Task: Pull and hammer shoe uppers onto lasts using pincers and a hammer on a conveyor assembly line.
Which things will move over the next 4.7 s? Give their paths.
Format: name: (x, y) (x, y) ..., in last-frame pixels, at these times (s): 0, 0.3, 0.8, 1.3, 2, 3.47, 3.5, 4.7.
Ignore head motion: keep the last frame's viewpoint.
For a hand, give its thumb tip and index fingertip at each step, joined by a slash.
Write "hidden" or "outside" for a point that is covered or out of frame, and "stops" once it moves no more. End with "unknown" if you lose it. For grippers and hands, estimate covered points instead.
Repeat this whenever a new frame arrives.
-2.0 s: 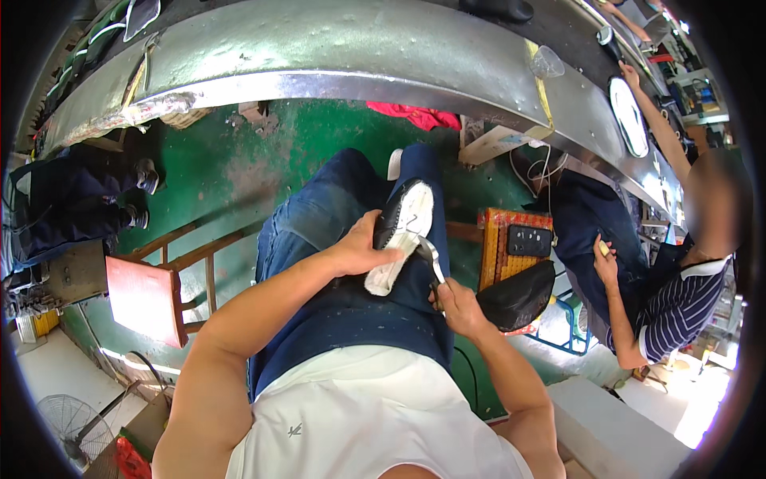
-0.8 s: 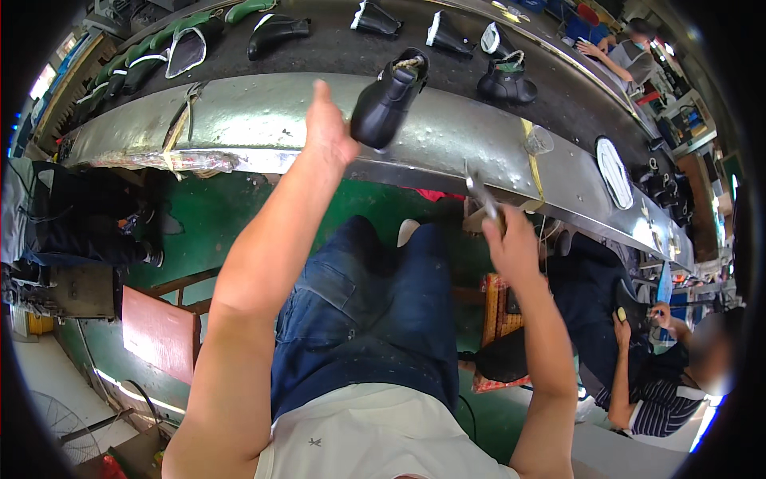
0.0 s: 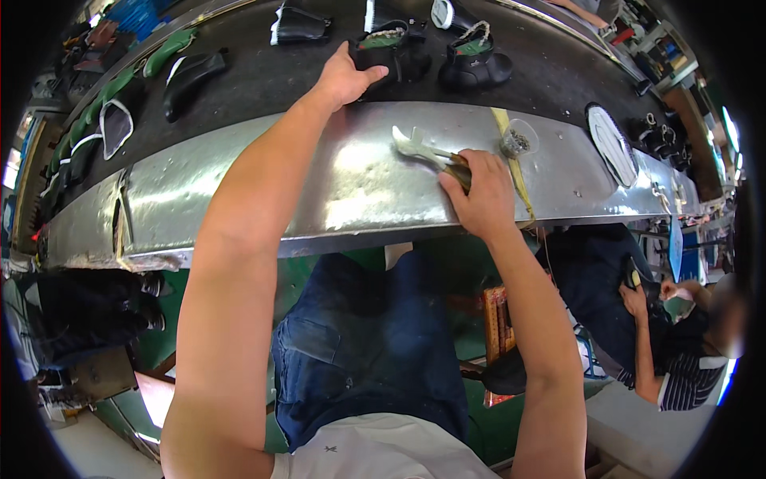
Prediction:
metal lasting pincers: (438, 157) (446, 157) (442, 156) (446, 155) (449, 152) (458, 187) (461, 190) (418, 225)
black ankle boot on last: (390, 57) (409, 59) stops
black ankle boot on last: (191, 79) (191, 79) (204, 75) (219, 63) (256, 46) stops
black ankle boot on last: hidden hidden hidden hidden hidden (187, 52) (187, 51) (223, 257)
left hand: (382, 67)/(358, 50) (377, 88)/(343, 75) (206, 97)/(176, 112) (248, 86)/(240, 83) (290, 118)/(278, 104) (198, 64)/(179, 74) (198, 60)/(177, 69) (168, 238)/(184, 217)
right hand: (446, 178)/(464, 157) (452, 178)/(471, 158) (452, 178)/(470, 157) (455, 177)/(475, 157) (456, 171)/(474, 153) (466, 204)/(482, 175) (465, 204)/(483, 177) (421, 265)/(412, 248)

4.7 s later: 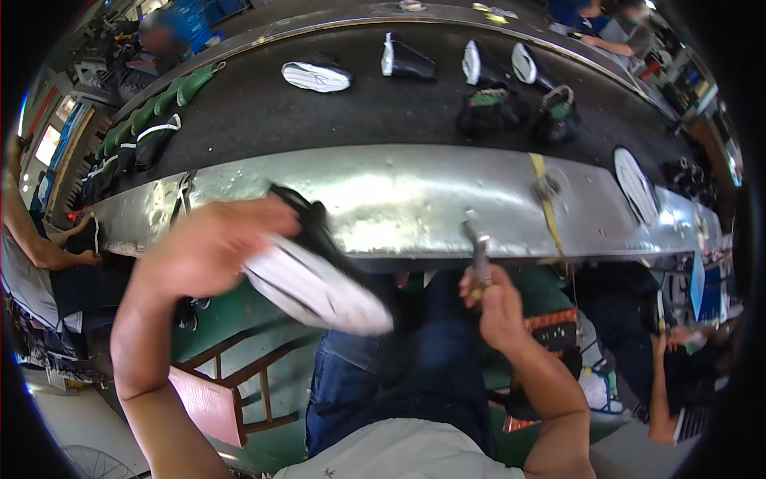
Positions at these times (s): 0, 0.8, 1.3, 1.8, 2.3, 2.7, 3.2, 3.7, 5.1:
metal lasting pincers: (479, 254) (454, 336) (481, 290) (453, 382) (447, 369) (448, 375) (466, 350) (475, 379) (437, 385)
black ankle boot on last: (321, 269) (429, 376) (433, 366) (423, 382) (416, 376) (420, 381) (425, 376) (426, 371) (429, 356)
left hand: (268, 247)/(282, 230) (424, 336)/(425, 323) (445, 344)/(447, 316) (420, 357)/(427, 331) (418, 348)/(422, 324) (422, 354)/(429, 329) (430, 348)/(431, 324) (409, 382)/(405, 345) (401, 354)/(401, 344)
right hand: (481, 287)/(471, 273) (447, 362)/(453, 349) (465, 318)/(468, 313) (449, 407)/(445, 399) (443, 389)/(445, 395) (449, 398)/(455, 394) (458, 379)/(458, 381) (468, 401)/(467, 398) (446, 402)/(450, 390)

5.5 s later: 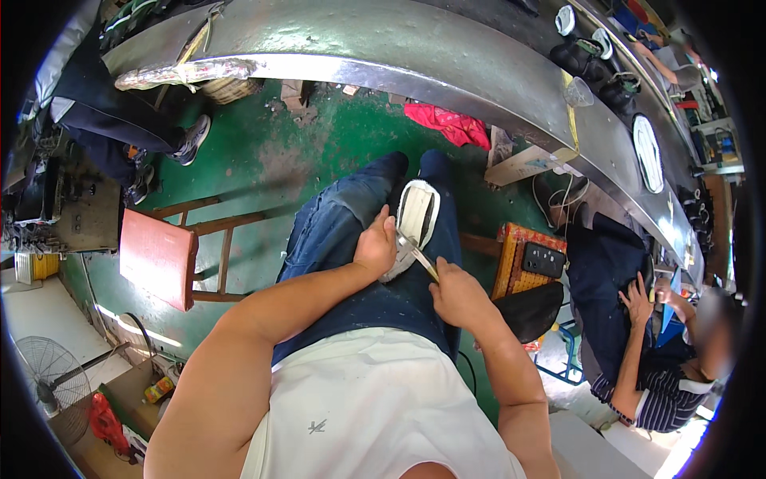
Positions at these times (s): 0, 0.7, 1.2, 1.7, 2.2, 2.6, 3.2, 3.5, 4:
metal lasting pincers: (420, 257) (440, 234) (427, 221) (421, 239) (422, 241) (468, 258) (434, 245) (447, 264) (452, 258)
black ankle boot on last: (409, 228) (411, 228) (408, 229) (407, 234) (409, 229) (398, 196) (402, 227) (415, 228) (430, 237)
left hand: (390, 219)/(385, 210) (400, 238)/(404, 209) (401, 243)/(410, 217) (393, 251)/(378, 217) (395, 268)/(382, 218) (389, 194)/(394, 156) (438, 184)/(431, 201) (397, 237)/(396, 228) (411, 243)/(412, 237)
right hand: (435, 287)/(443, 268) (452, 258)/(457, 258) (433, 230)/(441, 242) (433, 251)/(434, 270) (429, 258)/(434, 277) (468, 272)/(451, 272) (432, 271)/(426, 275) (447, 293)/(449, 287) (462, 285)/(469, 277)

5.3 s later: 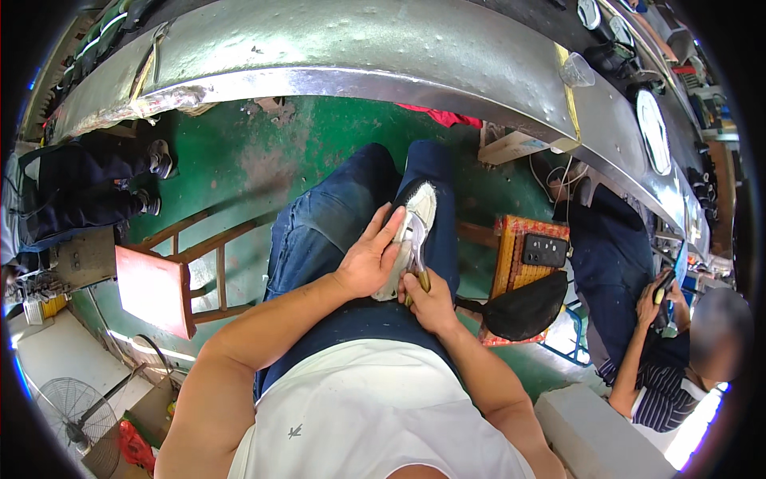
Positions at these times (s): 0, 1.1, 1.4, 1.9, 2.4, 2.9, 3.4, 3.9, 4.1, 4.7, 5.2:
metal lasting pincers: (414, 254) (441, 219) (425, 257) (421, 270) (426, 258) (447, 262) (450, 261) (450, 259) (451, 261) (440, 253) (396, 185)
black ankle boot on last: (408, 237) (408, 240) (409, 242) (408, 240) (408, 241) (400, 229) (371, 83) (336, 84) (303, 48) (283, 32) (290, 28)
left hand: (395, 246)/(395, 205) (400, 249)/(390, 207) (404, 254)/(381, 207) (396, 278)/(382, 216) (394, 277)/(382, 217) (402, 209)/(392, 198) (321, 74)/(396, 79) (261, 90)/(317, 64) (280, 75)/(281, 48) (228, 44)/(215, 26) (270, 55)/(254, 21)
right hand: (405, 277)/(401, 279) (447, 241)/(445, 252) (429, 275)/(438, 269) (425, 292)/(431, 288) (429, 281)/(434, 282) (452, 276)/(436, 278) (456, 268)/(438, 272) (452, 268)/(438, 275) (453, 267)/(439, 275) (445, 257)/(437, 268) (406, 217)/(411, 221)

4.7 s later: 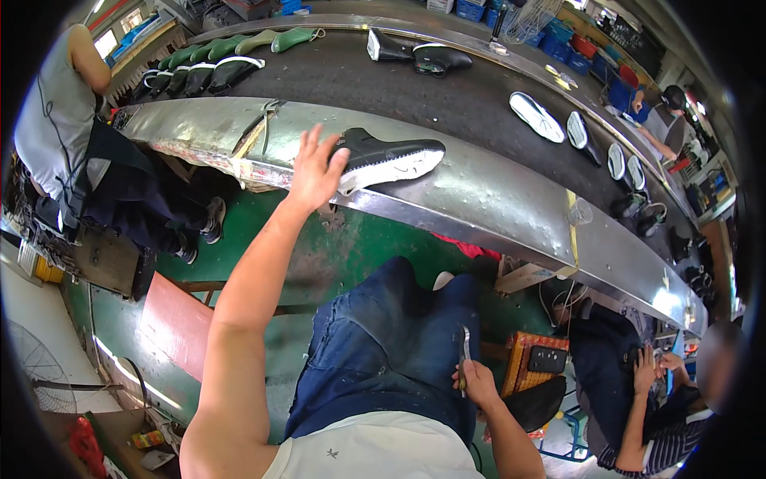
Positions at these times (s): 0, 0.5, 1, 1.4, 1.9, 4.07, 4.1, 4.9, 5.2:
metal lasting pincers: (464, 357) (445, 299) (461, 154) (508, 179) (506, 181) (510, 185) (511, 188) (525, 203) (525, 203)
black ankle boot on last: (385, 162) (390, 160) (384, 162) (387, 164) (384, 161) (412, 163) (419, 157) (526, 131) (526, 131)
black ankle boot on last: (442, 59) (442, 59) (442, 59) (442, 59) (442, 59) (442, 59) (442, 59) (442, 59) (483, 68)
left hand: (345, 156)/(334, 133) (374, 178)/(363, 142) (370, 193)/(367, 149) (369, 202)/(374, 156) (368, 198)/(370, 153) (379, 162)/(368, 151) (386, 155)/(374, 146) (474, 100)/(473, 96) (461, 83)/(447, 76)
right hand: (467, 361)/(457, 371) (447, 324)/(448, 328) (466, 183)/(480, 171) (510, 197)/(526, 186) (428, 189)/(454, 151) (513, 212)/(523, 185) (518, 217)/(526, 191) (540, 238)/(543, 216) (535, 246)/(539, 223)

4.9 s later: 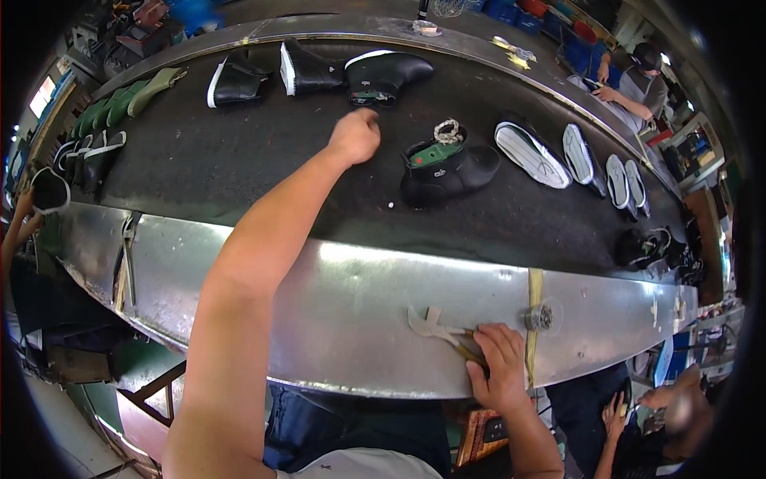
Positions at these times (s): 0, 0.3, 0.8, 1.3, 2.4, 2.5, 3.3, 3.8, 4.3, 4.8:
metal lasting pincers: (450, 335) (450, 335) (447, 343) (440, 361) (344, 391) (353, 401) (387, 471) (331, 437) (373, 471) (351, 478)
black ankle boot on last: (383, 75) (378, 76) (324, 158) (291, 315) (305, 280) (312, 283) (356, 449) (313, 433) (329, 456) (331, 455)
left hand: (376, 128)/(375, 119) (360, 96)/(341, 90) (297, 150)/(269, 173) (287, 378)/(257, 366) (332, 289)/(285, 233) (337, 289)/(290, 235) outside/(352, 477) (309, 450)/(286, 408) (323, 459)/(329, 431) (324, 451)/(328, 424)
right hand: (473, 365)/(480, 337) (466, 374)/(473, 345) (455, 366)/(467, 336) (443, 388)/(462, 359) (351, 415)/(363, 404) (355, 424)/(366, 413) (399, 452)/(371, 457) (317, 450)/(329, 431) outside/(368, 469) outside

